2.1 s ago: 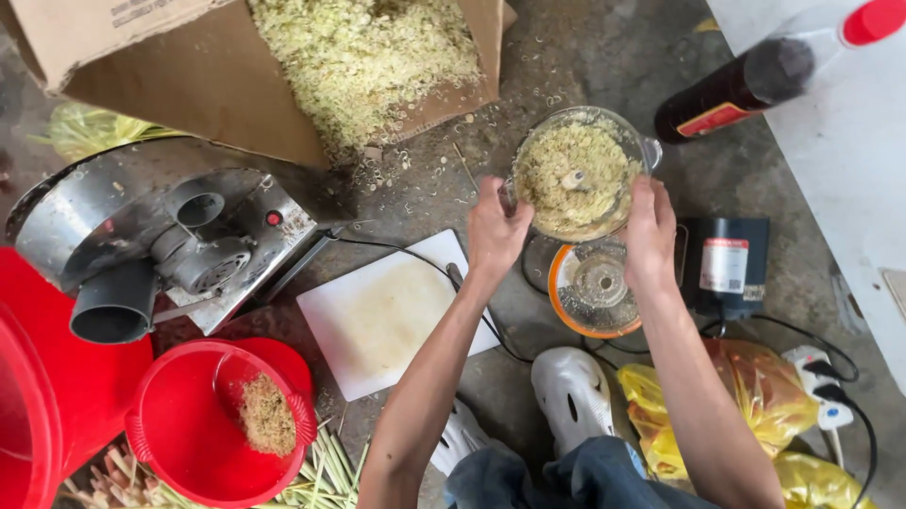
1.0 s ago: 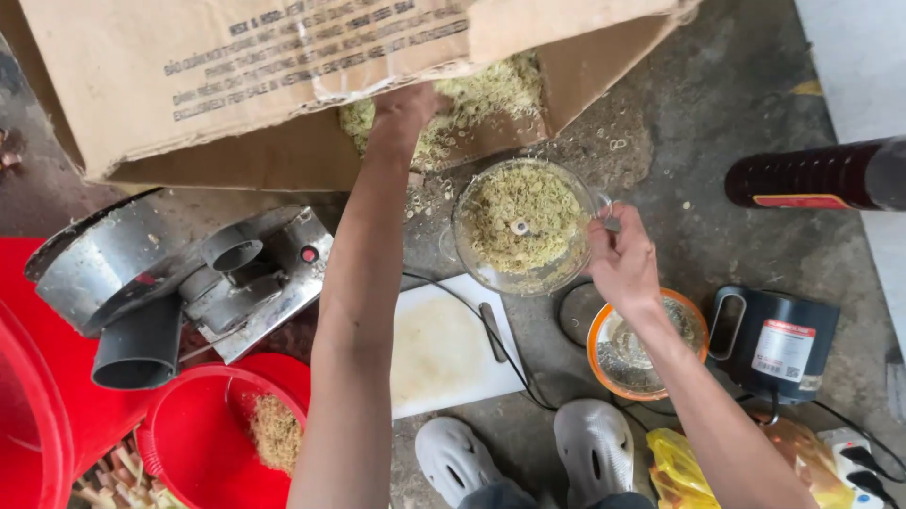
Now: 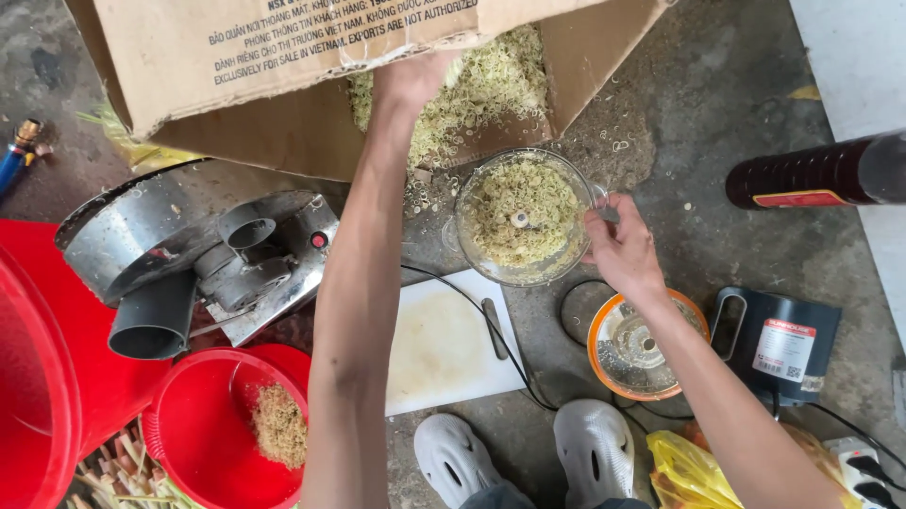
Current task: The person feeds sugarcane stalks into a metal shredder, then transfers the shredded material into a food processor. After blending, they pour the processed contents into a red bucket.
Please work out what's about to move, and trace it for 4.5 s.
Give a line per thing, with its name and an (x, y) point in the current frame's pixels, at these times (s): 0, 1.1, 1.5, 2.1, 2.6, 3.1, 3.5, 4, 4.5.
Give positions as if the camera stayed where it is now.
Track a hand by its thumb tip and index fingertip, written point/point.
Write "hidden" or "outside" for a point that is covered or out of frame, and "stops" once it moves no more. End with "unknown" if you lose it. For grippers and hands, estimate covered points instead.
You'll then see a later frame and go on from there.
clear lid with orange rim: (647, 344) (647, 344) (647, 344) (647, 344) (647, 344) (665, 346) (644, 328) (540, 225) (532, 222)
handful of shredded stalks: (450, 68) (529, 209) (540, 210) hidden hidden hidden hidden hidden hidden
left hand: (448, 36)/(442, 21) (548, 254)/(526, 176) (500, 206)/(518, 200) (532, 213)/(535, 198) (535, 241)/(539, 207) (616, 343)/(605, 333) (570, 343)/(575, 314) (482, 275)/(490, 259) (478, 279)/(483, 256)
right hand: (590, 217)/(596, 203) (550, 170)/(543, 165) (569, 277)/(564, 268) (407, 294)/(409, 283) (429, 339)/(433, 311) (698, 403)/(712, 390) (752, 344)/(681, 313) (607, 201)/(599, 168) (572, 207)/(583, 165)

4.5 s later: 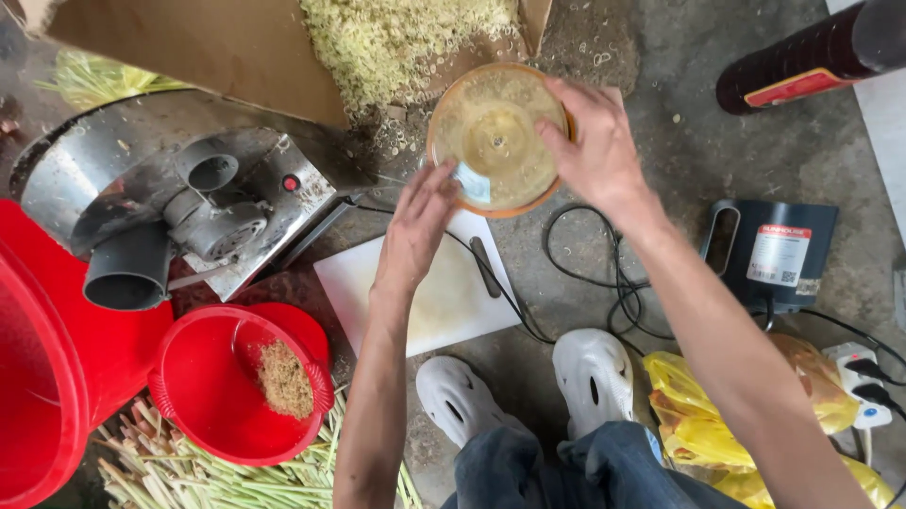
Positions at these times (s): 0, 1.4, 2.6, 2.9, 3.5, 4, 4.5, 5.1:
clear lid with orange rim: (500, 140) (533, 170) stops
dark blue food processor motor unit: (776, 254) (777, 238) (555, 128) (546, 128) (541, 133) (544, 131) stops
left hand: (451, 210)/(454, 185) (621, 240)/(592, 260) (526, 176)/(505, 138) (499, 156)/(489, 143) (489, 107)/(495, 109) (478, 120)/(485, 137) (474, 116)/(478, 142) (477, 99)/(486, 134)
right hand: (542, 123)/(550, 75) (785, 242)/(840, 215) (575, 202)/(568, 78) (614, 105)/(593, 103) (593, 122)/(570, 80) (575, 142)/(549, 67) stops

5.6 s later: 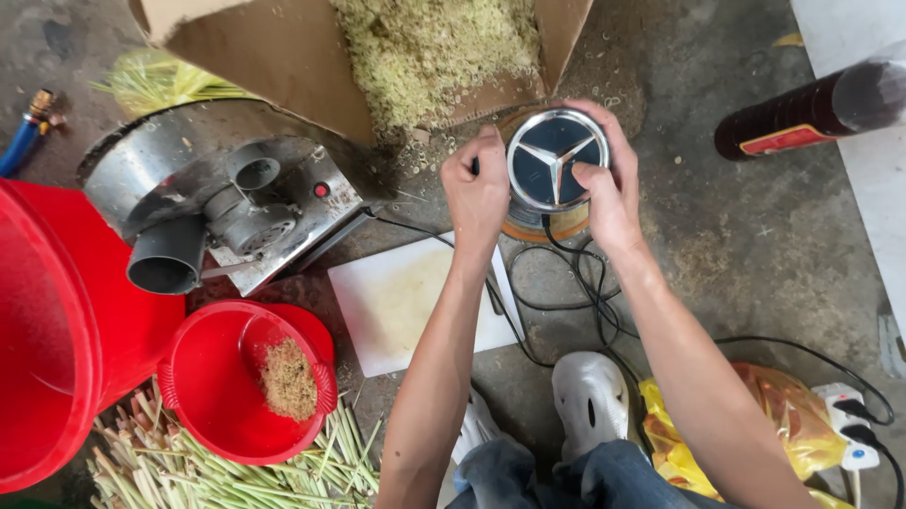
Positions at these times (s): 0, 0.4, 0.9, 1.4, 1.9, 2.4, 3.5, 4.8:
left hand: (491, 136)/(498, 166) (490, 132)/(502, 160) (512, 142)/(502, 171) (504, 147)/(496, 175) (499, 148)/(495, 175) (508, 151)/(500, 179) (503, 150)/(493, 178) (507, 136)/(495, 158)
right hand: (580, 176)/(568, 107) (574, 177)/(564, 106) (576, 177)/(568, 110) (572, 181)/(564, 114) (567, 182)/(558, 121) (587, 179)/(588, 95) (643, 172)/(684, 60) (570, 163)/(568, 97)

